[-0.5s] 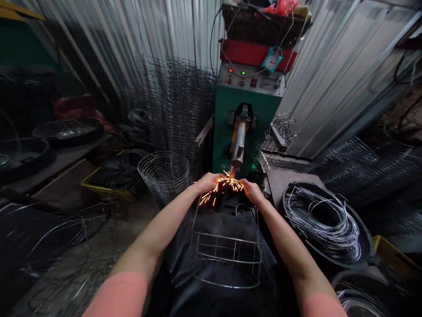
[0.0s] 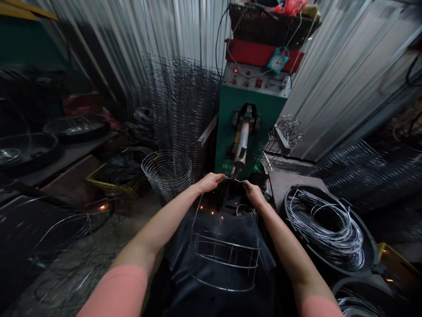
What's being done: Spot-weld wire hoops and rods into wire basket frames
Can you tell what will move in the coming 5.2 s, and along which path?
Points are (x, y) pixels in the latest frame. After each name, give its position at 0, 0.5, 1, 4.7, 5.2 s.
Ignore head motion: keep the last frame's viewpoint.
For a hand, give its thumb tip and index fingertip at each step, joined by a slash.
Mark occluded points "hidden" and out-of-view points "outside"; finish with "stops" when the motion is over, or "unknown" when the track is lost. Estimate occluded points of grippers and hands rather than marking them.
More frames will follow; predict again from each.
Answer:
curved wire basket frame with hoop handle: (226, 251) (225, 249) (220, 253) hidden (213, 230)
right hand: (243, 186)/(240, 185) (243, 186)/(240, 185) (247, 194)/(245, 197) outside outside

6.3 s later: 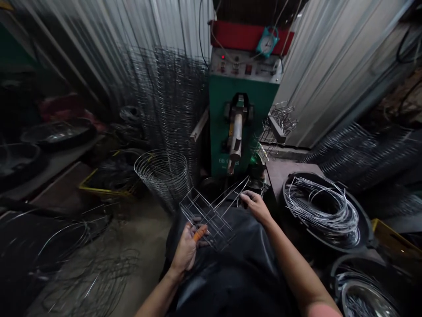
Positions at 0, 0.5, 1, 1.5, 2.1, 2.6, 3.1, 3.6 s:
curved wire basket frame with hoop handle: (210, 216) (212, 205) (214, 202) (213, 198) (211, 197) (214, 203) (214, 212) (212, 216)
left hand: (207, 227)/(200, 220) (208, 211)/(202, 206) (208, 204)/(204, 201) (209, 199)/(204, 197) (208, 197)/(202, 195) (204, 194)/(204, 195) (208, 241)/(219, 234) (200, 243)/(208, 237)
right hand: (240, 194)/(240, 200) (238, 181)/(238, 188) (236, 178)/(235, 183) (235, 175)/(234, 179) (237, 171)/(237, 174) (242, 218)/(238, 215) (246, 226)/(242, 227) (239, 233)/(233, 232)

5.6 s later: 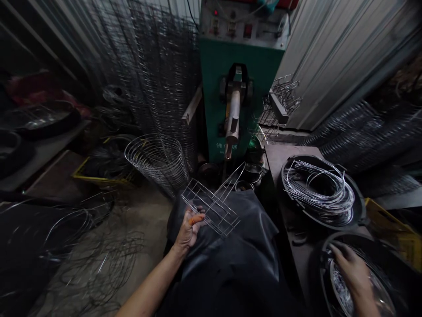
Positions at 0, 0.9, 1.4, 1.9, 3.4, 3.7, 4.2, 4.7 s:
curved wire basket frame with hoop handle: (212, 206) (213, 204) (214, 204) (212, 209) (215, 196) (215, 196) (213, 194) (210, 194)
left hand: (200, 216)/(195, 203) (203, 215)/(199, 203) (204, 217)/(199, 200) (189, 209)/(176, 197) (231, 170)/(225, 168) (230, 165)/(226, 164) (229, 166)/(223, 166) (227, 162)/(222, 162)
right hand: (329, 246)/(328, 245) (246, 180)/(245, 186) (245, 181)/(245, 188) (240, 184)/(240, 191) (235, 161)/(235, 167) (233, 157)/(231, 162) (234, 190)/(231, 195) (230, 186)/(227, 191)

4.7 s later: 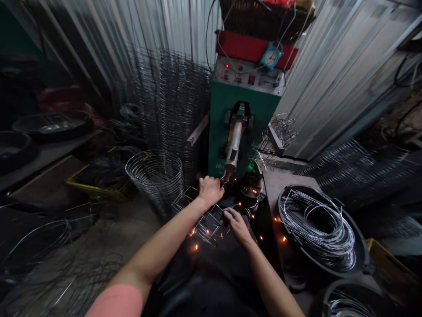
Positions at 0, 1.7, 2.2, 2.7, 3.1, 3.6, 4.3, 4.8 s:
curved wire basket frame with hoop handle: (203, 218) outside hidden hidden hidden hidden hidden hidden
curved wire basket frame: hidden hidden (142, 167) (133, 153) (178, 210) (213, 219) (219, 231) (223, 226)

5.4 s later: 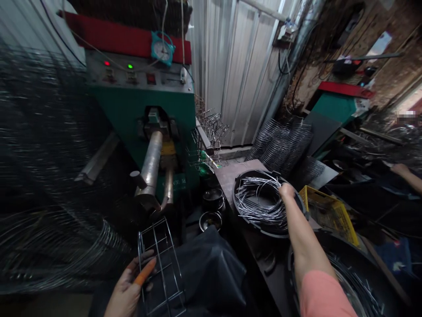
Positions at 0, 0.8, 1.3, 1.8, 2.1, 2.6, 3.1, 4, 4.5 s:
curved wire basket frame: (162, 269) (154, 283) (135, 290) (118, 279) (115, 267) (124, 254) (139, 244) (142, 239) (143, 242)
U-shaped wire hoop: hidden (255, 181) (235, 189) (258, 196) (257, 224) (188, 230) (184, 221) (185, 216) (199, 210)
left hand: (151, 277)/(150, 255) (151, 265)/(155, 260) (135, 271)/(139, 267) (115, 267)/(117, 263) (120, 249)/(122, 248) (125, 237)/(127, 237) (138, 227)/(138, 228) (142, 220)/(141, 221) (143, 219)/(141, 221)
right hand: (277, 187)/(279, 188) (267, 170)/(264, 170) (258, 187)/(255, 181) (273, 184)/(271, 181) (277, 200)/(270, 193) (191, 208)/(193, 207) (190, 205)/(187, 206) (188, 200)/(187, 200) (209, 204)/(205, 198)

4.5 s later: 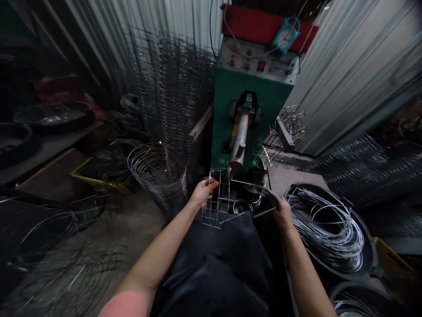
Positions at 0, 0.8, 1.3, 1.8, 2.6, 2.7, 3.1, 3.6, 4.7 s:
curved wire basket frame: (216, 198) (217, 193) (216, 198) (213, 198) (214, 204) (214, 205) (215, 208) (211, 199) (216, 197)
U-shaped wire hoop: (256, 197) (245, 190) (245, 193) (242, 194) (238, 202) (239, 203) (239, 205) (235, 200) (242, 190)
right hand: (268, 198)/(265, 190) (252, 192)/(252, 192) (255, 191)/(251, 188) (254, 194)/(247, 189) (253, 199)/(245, 192) (253, 199)/(245, 193) (254, 205)/(246, 198) (248, 210)/(240, 201) (258, 190)/(249, 186)

